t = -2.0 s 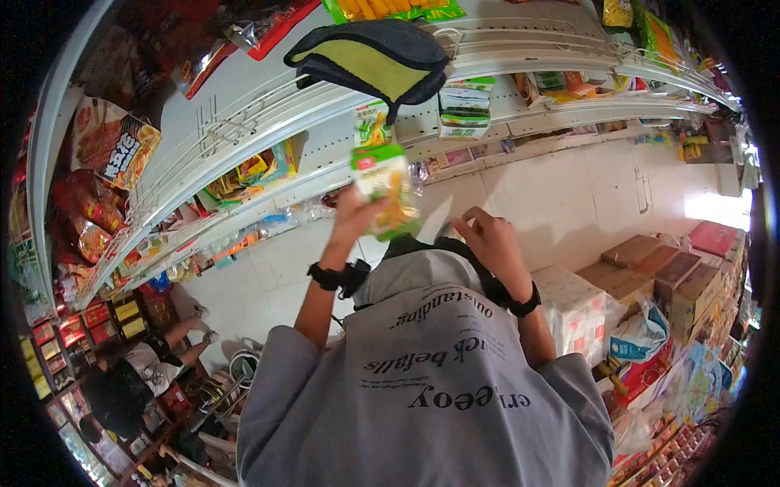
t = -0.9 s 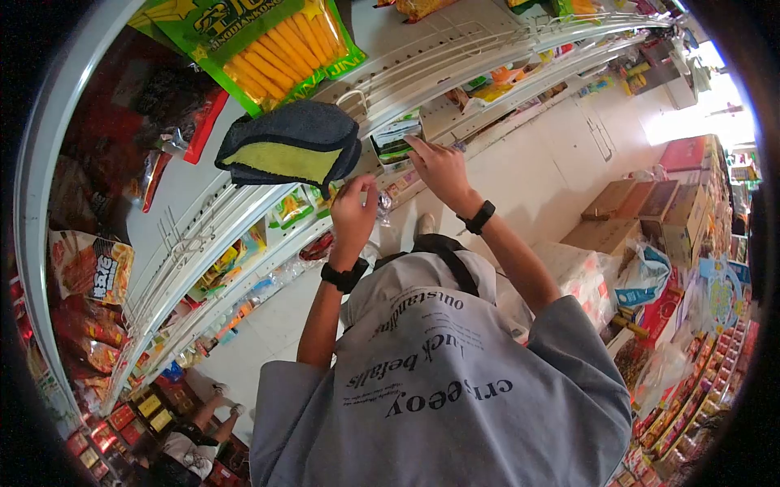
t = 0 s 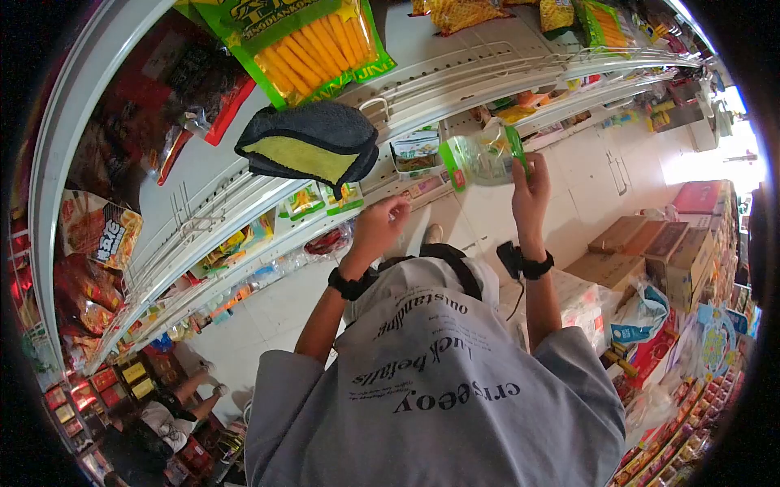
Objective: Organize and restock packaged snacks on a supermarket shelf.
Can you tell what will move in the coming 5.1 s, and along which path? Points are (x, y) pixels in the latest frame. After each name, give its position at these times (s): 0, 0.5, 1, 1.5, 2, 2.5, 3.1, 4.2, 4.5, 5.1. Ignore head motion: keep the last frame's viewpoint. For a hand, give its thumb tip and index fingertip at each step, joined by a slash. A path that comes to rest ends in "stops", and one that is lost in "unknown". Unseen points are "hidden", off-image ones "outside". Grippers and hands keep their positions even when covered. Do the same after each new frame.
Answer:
green chicken feet packet: (484, 158) (437, 235) (400, 258) (404, 252) (420, 236) (407, 243) (371, 267) (358, 266) (336, 267) (306, 202)
white chicken feet packet with cartoon: hidden hidden hidden hidden (441, 266) (479, 262) (448, 268) (425, 256) (369, 246) (338, 183)
left hand: (408, 211)/(404, 207) (411, 230)/(420, 221) (382, 253)/(389, 245) (368, 258)/(384, 265) (413, 257)/(422, 244) (393, 237)/(393, 214) (375, 266)/(363, 235) (356, 251)/(351, 230) (338, 242)/(338, 226) (302, 189)/(288, 175)
right hand: (515, 161)/(517, 161) (484, 235)/(483, 239) (438, 269)/(459, 246) (406, 285)/(414, 261) (444, 267)/(434, 257) (484, 257)/(477, 249) (450, 270)/(447, 253) (440, 254)/(434, 235) (376, 244)/(375, 229) (340, 174)/(352, 155)

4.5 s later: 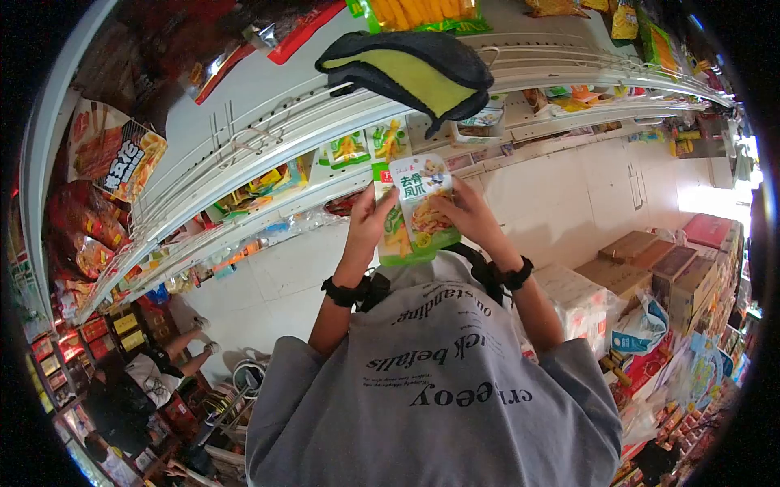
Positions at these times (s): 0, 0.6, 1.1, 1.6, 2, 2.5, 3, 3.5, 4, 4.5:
green chicken feet packet: (389, 219) (352, 151) (344, 140) stops
white chicken feet packet with cartoon: (427, 202) (388, 138) (401, 120) stops
green chicken feet packet: hidden hidden hidden hidden (465, 110) (443, 105) (422, 149) (446, 161) stops
green chicken feet packet: hidden hidden hidden hidden hidden hidden (494, 89) (488, 87) (497, 104) (521, 108)
bunch of white snack packets: (479, 118) (479, 118) (479, 118) (479, 118) (479, 118) (489, 123) (487, 125) (503, 131) (505, 124) (512, 112)
left hand: (396, 192)/(396, 177) (351, 137)/(336, 121) (390, 142)/(391, 131) (463, 124)/(465, 89) (466, 109)/(461, 100) (437, 115)/(432, 108) (404, 124)/(404, 114) (487, 128)/(479, 119) (483, 130)/(468, 104) (479, 129)/(471, 114)
right hand: (433, 201)/(431, 186) (391, 130)/(406, 113) (488, 140)/(489, 132) (501, 121)/(499, 108) (499, 135)/(500, 131) (512, 125)/(515, 115) (505, 112)/(500, 110) (498, 84)/(499, 80) (507, 111)/(506, 104) (549, 118)/(551, 110)

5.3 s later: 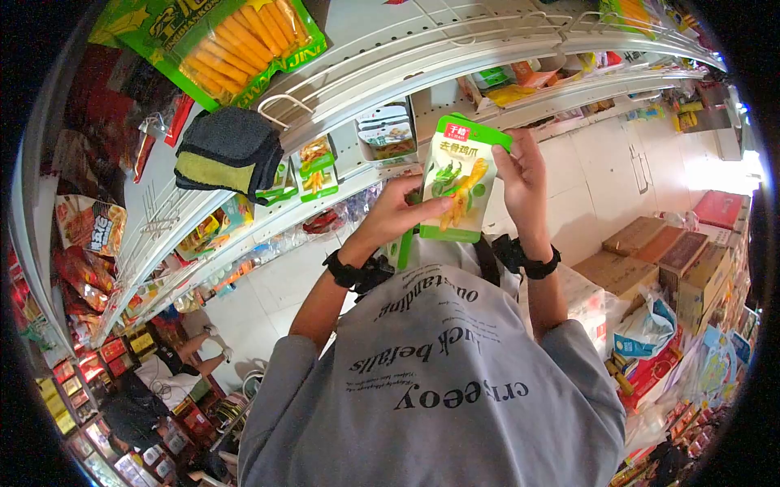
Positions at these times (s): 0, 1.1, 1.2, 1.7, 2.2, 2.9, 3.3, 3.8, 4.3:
green chicken feet packet: (407, 243) (400, 263) (409, 259) (412, 262) (370, 246) (378, 257) (350, 248) (390, 206) (365, 230)
green chicken feet packet: (461, 180) (460, 213) (457, 216) (464, 218) (477, 213) (481, 210) (481, 214) (478, 209) (440, 222)
left hand: (447, 204)/(451, 195) (438, 208)/(444, 206) (442, 206)/(448, 196) (450, 210)/(457, 195) (350, 152)/(356, 196) (379, 212)/(396, 244) (342, 207)/(353, 230) (345, 189)/(357, 189) (347, 204)/(389, 190)
right hand: (496, 148)/(498, 136) (486, 206)/(481, 172) (484, 207)/(479, 174) (474, 209)/(464, 192) (484, 199)/(474, 186) (488, 198)/(479, 186) (489, 200)/(482, 193) (485, 194)/(476, 187) (448, 212)/(435, 191)

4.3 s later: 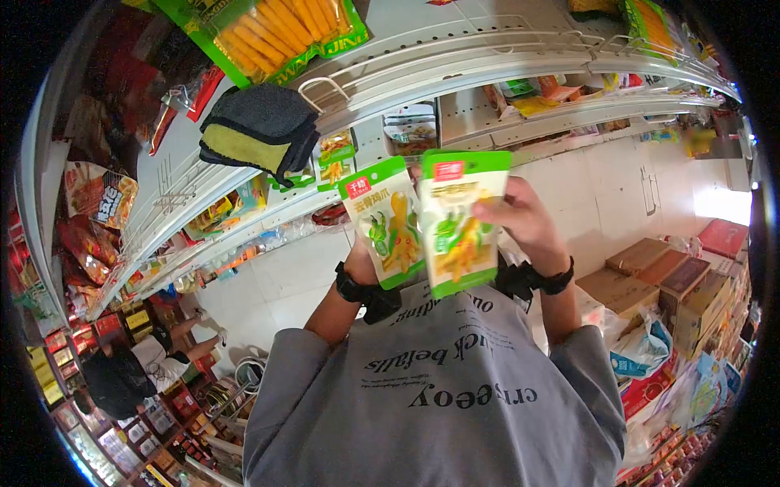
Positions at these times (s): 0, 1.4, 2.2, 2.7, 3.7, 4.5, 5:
green chicken feet packet: (385, 224) (463, 182) (451, 201) (455, 201) (422, 190) (420, 194) (438, 120)
green chicken feet packet: (463, 222) (452, 209) (448, 210) (455, 209) (421, 194) (420, 200) (444, 128)
bunch of white snack packets: (411, 128) (411, 128) (411, 128) (411, 128) (417, 110) (411, 115) hidden
left hand: (370, 196)/(412, 187) (444, 227)/(436, 187) (422, 220)/(438, 184) (426, 211)/(428, 195) (416, 134)/(410, 84) (408, 125)/(411, 81) (394, 134)/(393, 102)
right hand: (473, 212)/(460, 192) (464, 215)/(463, 174) (451, 218)/(452, 194) (464, 219)/(456, 194) (437, 188)/(435, 185) (441, 193)/(430, 182) (459, 141)/(460, 121)

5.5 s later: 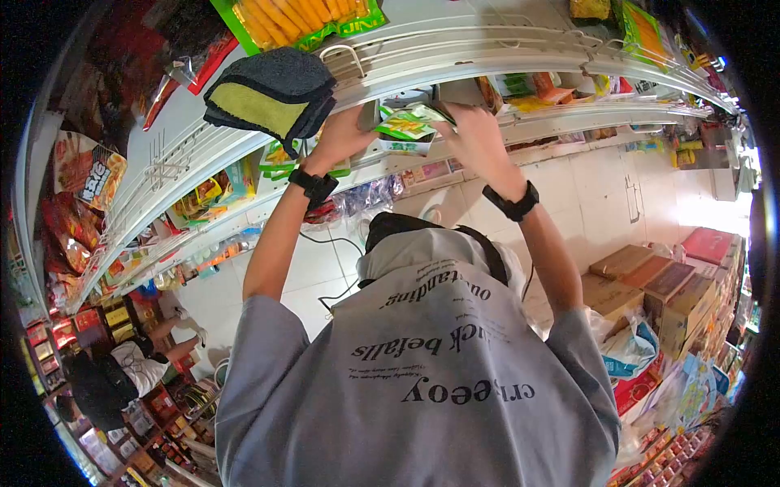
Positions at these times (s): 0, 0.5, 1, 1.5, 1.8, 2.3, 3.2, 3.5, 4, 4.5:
green chicken feet packet: (408, 118) (407, 124) (426, 124) (446, 124) (460, 124) (457, 194) (423, 175) (424, 175) (426, 174) (438, 178)
green chicken feet packet: (408, 124) (407, 129) (427, 129) (448, 130) (462, 131) (456, 199) (422, 179) (423, 179) (425, 178) (437, 181)
bunch of white snack packets: hidden hidden (399, 110) (408, 111) (415, 108) (426, 116) (418, 110) (413, 137) stops
left hand: (378, 134)/(371, 107) (389, 134)/(386, 102) (391, 138)/(382, 108) (359, 126)/(373, 104) (413, 130)/(399, 91) (418, 133)/(421, 101) (436, 147)/(434, 127) (420, 128)/(424, 129) (421, 120)/(410, 103) (418, 119)/(408, 104)
right hand: (434, 123)/(437, 110) (434, 117)/(431, 113) (421, 124)/(415, 118) (434, 131)/(426, 123) (511, 128)/(509, 113) (477, 175)/(475, 165) (439, 166)/(438, 162) (441, 164)/(438, 160) (443, 165)/(439, 161) (456, 165)/(451, 160)

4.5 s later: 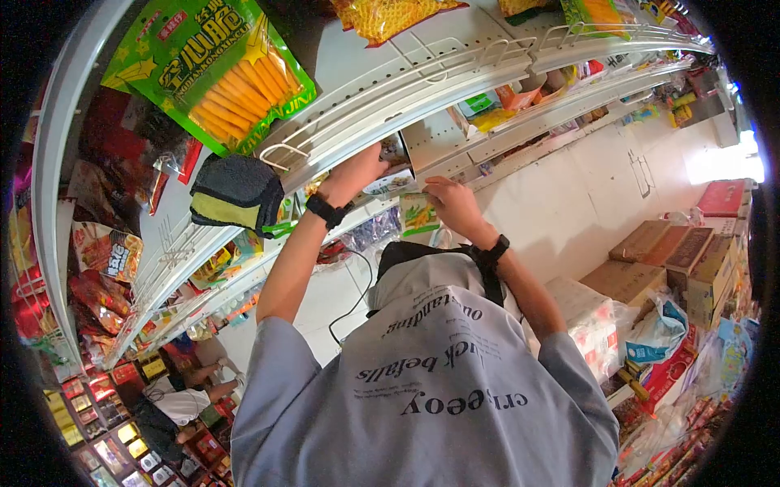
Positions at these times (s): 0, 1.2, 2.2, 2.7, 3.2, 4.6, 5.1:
white chicken feet packet with cartoon: hidden hidden hidden hidden hidden (314, 187) (333, 179)
green chicken feet packet: (419, 213) (390, 151) (384, 148) (376, 149) (375, 158) hidden hidden
green chicken feet packet: (419, 217) (391, 155) (385, 151) (378, 152) (377, 161) hidden hidden
left hand: (388, 163)/(377, 149) (389, 171)/(374, 149) (389, 168)/(370, 138) (379, 165)/(375, 137) (364, 185)/(354, 170) (303, 285)/(307, 278) (300, 295)/(302, 288)
right hand: (434, 198)/(429, 193) (435, 149)/(431, 138) (399, 144)/(380, 137) (381, 154)/(370, 145) (381, 156)/(374, 151) (322, 202)/(332, 185) (333, 178)/(337, 167)

